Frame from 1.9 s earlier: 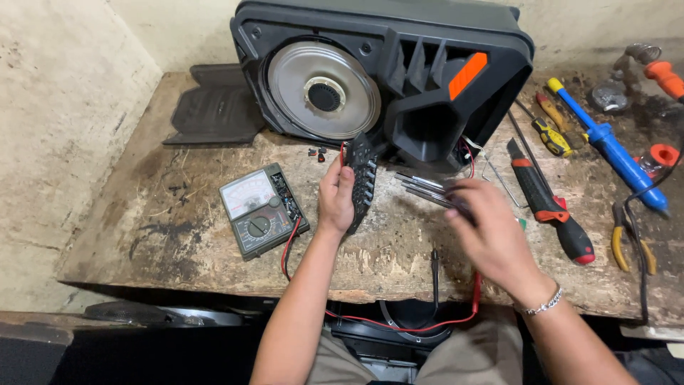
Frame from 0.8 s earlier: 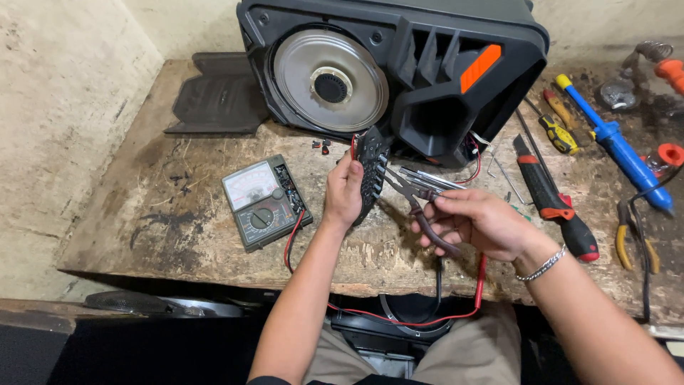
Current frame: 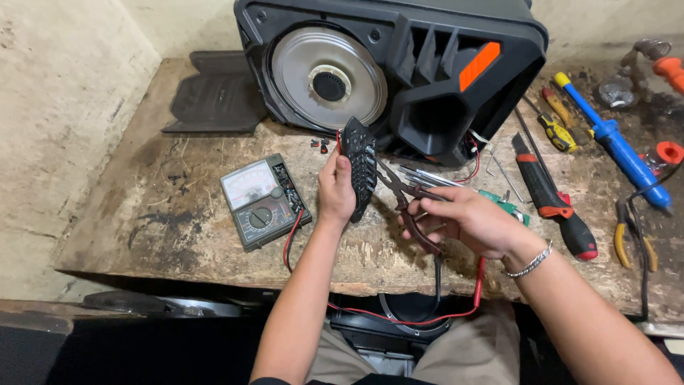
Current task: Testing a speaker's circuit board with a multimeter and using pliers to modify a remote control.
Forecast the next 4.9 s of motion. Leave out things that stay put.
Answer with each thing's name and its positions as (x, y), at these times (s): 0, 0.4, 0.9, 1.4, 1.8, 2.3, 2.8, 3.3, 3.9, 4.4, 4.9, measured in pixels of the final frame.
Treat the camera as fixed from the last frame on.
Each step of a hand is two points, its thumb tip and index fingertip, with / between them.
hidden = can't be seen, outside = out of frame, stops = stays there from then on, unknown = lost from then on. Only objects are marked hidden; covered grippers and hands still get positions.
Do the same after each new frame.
brown-handled long-nose pliers: (407, 199) (410, 198) (412, 200) (421, 189) (417, 198) (413, 199) (417, 195) (411, 205) (408, 200) (404, 194) (401, 208)
left hand: (339, 164)/(353, 154) (345, 159)/(362, 147) (336, 154)/(359, 141) (345, 161)/(363, 152) (342, 156)/(359, 144) (344, 154)/(362, 140) (339, 163)/(355, 149) (331, 155)/(349, 137) (330, 164)/(345, 145) (328, 155)/(337, 133) (323, 164)/(334, 152)
right hand: (421, 203)/(411, 213) (427, 197)/(414, 211) (415, 220)/(415, 212) (427, 188)/(423, 202) (424, 208)/(413, 213) (426, 195)/(414, 210) (419, 207)/(416, 210) (422, 210)/(410, 220) (423, 195)/(410, 211) (413, 223)/(418, 206) (409, 210)/(398, 224)

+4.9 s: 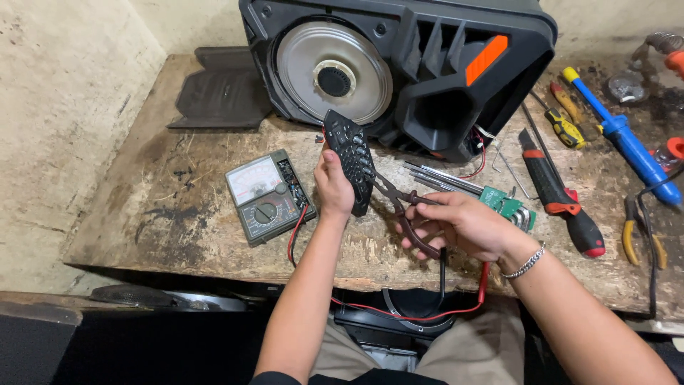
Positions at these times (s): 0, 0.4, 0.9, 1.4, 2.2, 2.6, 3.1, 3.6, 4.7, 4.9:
black control panel with circuit board: (353, 163) (355, 166) (347, 163) (347, 162) (351, 166) (369, 169) (376, 170) (373, 171) (379, 173) (380, 172)
brown-handled long-nose pliers: (407, 205) (408, 204) (412, 208) (409, 208) (534, 172) (518, 151) (518, 157) stops
left hand: (328, 162)/(339, 149) (330, 163)/(343, 149) (312, 160)/(335, 146) (310, 161)/(337, 150) (314, 150)/(323, 141) (349, 147)/(361, 132) (366, 152)/(373, 141) (362, 147)/(374, 140) (370, 148)/(384, 142) (368, 148)/(386, 143)
right hand: (416, 208)/(404, 222) (418, 201)/(408, 218) (413, 223)/(416, 215) (415, 207)/(406, 221) (521, 181)/(538, 170) (509, 145)/(510, 140) (386, 175)/(391, 161) (384, 181)/(387, 159) (390, 175)/(396, 148) (385, 177)/(395, 152)

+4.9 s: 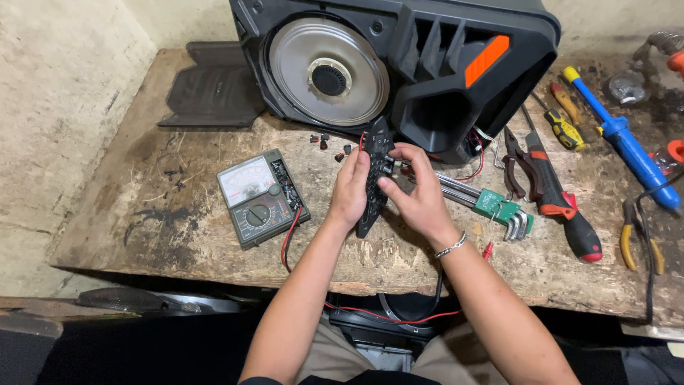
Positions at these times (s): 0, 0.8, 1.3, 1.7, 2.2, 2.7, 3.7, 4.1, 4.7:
black control panel with circuit board: (376, 174) (382, 183) (386, 180) (387, 183) (385, 183) (381, 181) (370, 181) (363, 174) (368, 172)
left hand: (364, 149)/(382, 144) (384, 159)/(385, 154) (393, 164)/(386, 151) (397, 169)/(388, 153) (390, 164)/(384, 151) (379, 159)/(376, 145) (363, 151)/(367, 143) (348, 145)/(352, 137) (353, 144)/(363, 139)
right hand: (381, 179)/(391, 153) (392, 174)/(393, 161) (400, 167)/(401, 167) (402, 167)/(402, 167) (403, 161)/(403, 157) (402, 170)/(400, 165) (384, 176)/(381, 163) (378, 184)/(369, 165) (397, 171)/(380, 161)

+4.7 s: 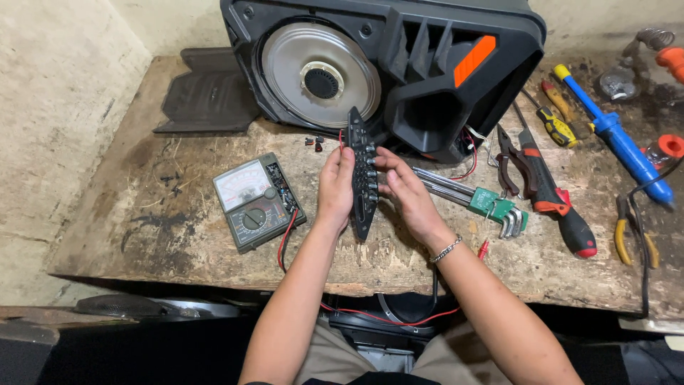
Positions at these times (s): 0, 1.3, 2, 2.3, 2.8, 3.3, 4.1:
brown-handled long-nose pliers: (511, 157) (511, 157) (511, 157) (511, 157) (511, 157) (511, 157) (493, 232)
left hand: (347, 147)/(357, 142) (346, 150)/(360, 147) (345, 149)/(361, 141) (347, 150)/(363, 141) (336, 153)/(347, 140) (335, 148)/(351, 143) (323, 148)/(329, 146)
right hand: (390, 172)/(374, 163) (401, 163)/(382, 157) (399, 168)/(378, 155) (398, 172)/(379, 155) (399, 171)/(375, 164) (426, 158)/(416, 147) (515, 233)/(486, 243)

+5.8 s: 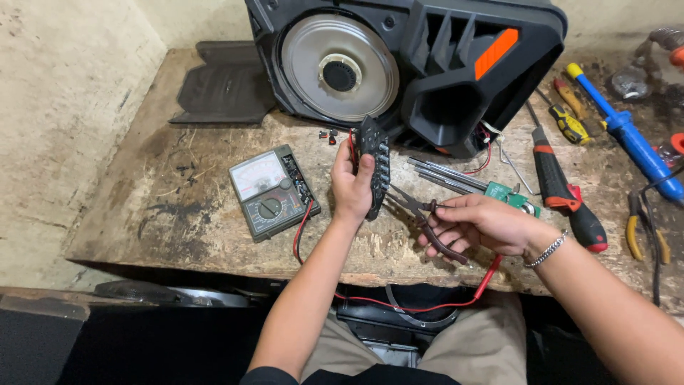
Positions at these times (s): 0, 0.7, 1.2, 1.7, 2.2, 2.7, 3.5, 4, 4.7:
black control panel with circuit board: (375, 168) (364, 164) (367, 170) (384, 172) (390, 172) (378, 167) (381, 171) (377, 170) (389, 172)
brown-handled long-nose pliers: (425, 215) (443, 205) (529, 169) (435, 225) (445, 210) (440, 203) (436, 206) (445, 202) (445, 195)
left hand: (369, 158)/(367, 144) (348, 149)/(351, 138) (344, 145)/(342, 142) (373, 151)/(385, 141) (379, 154)/(389, 142) (364, 150)/(374, 139) (367, 154)/(381, 147) (362, 151)/(374, 148) (376, 147)/(389, 140)
right hand: (433, 213)/(426, 229) (446, 225)/(448, 206) (524, 178)/(537, 175) (434, 234)/(436, 242) (450, 211)/(448, 224) (441, 223)/(447, 213) (435, 209)/(432, 226) (451, 226)/(454, 211) (449, 201)/(453, 212)

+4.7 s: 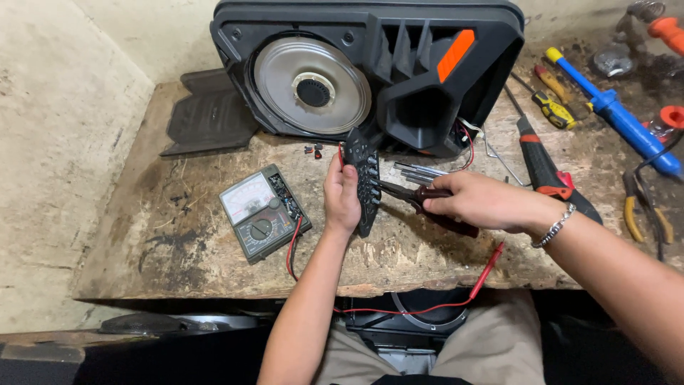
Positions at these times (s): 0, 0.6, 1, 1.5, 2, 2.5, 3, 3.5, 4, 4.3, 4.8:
right hand: (428, 203)/(434, 214) (425, 214)/(430, 212) (420, 208)/(418, 223) (420, 203)/(421, 219) (419, 216)/(423, 219) (421, 199)/(415, 220) (424, 219)/(429, 214) (420, 210)/(418, 224) (418, 204)/(419, 221) (418, 211)/(428, 206) (425, 209)/(424, 223)

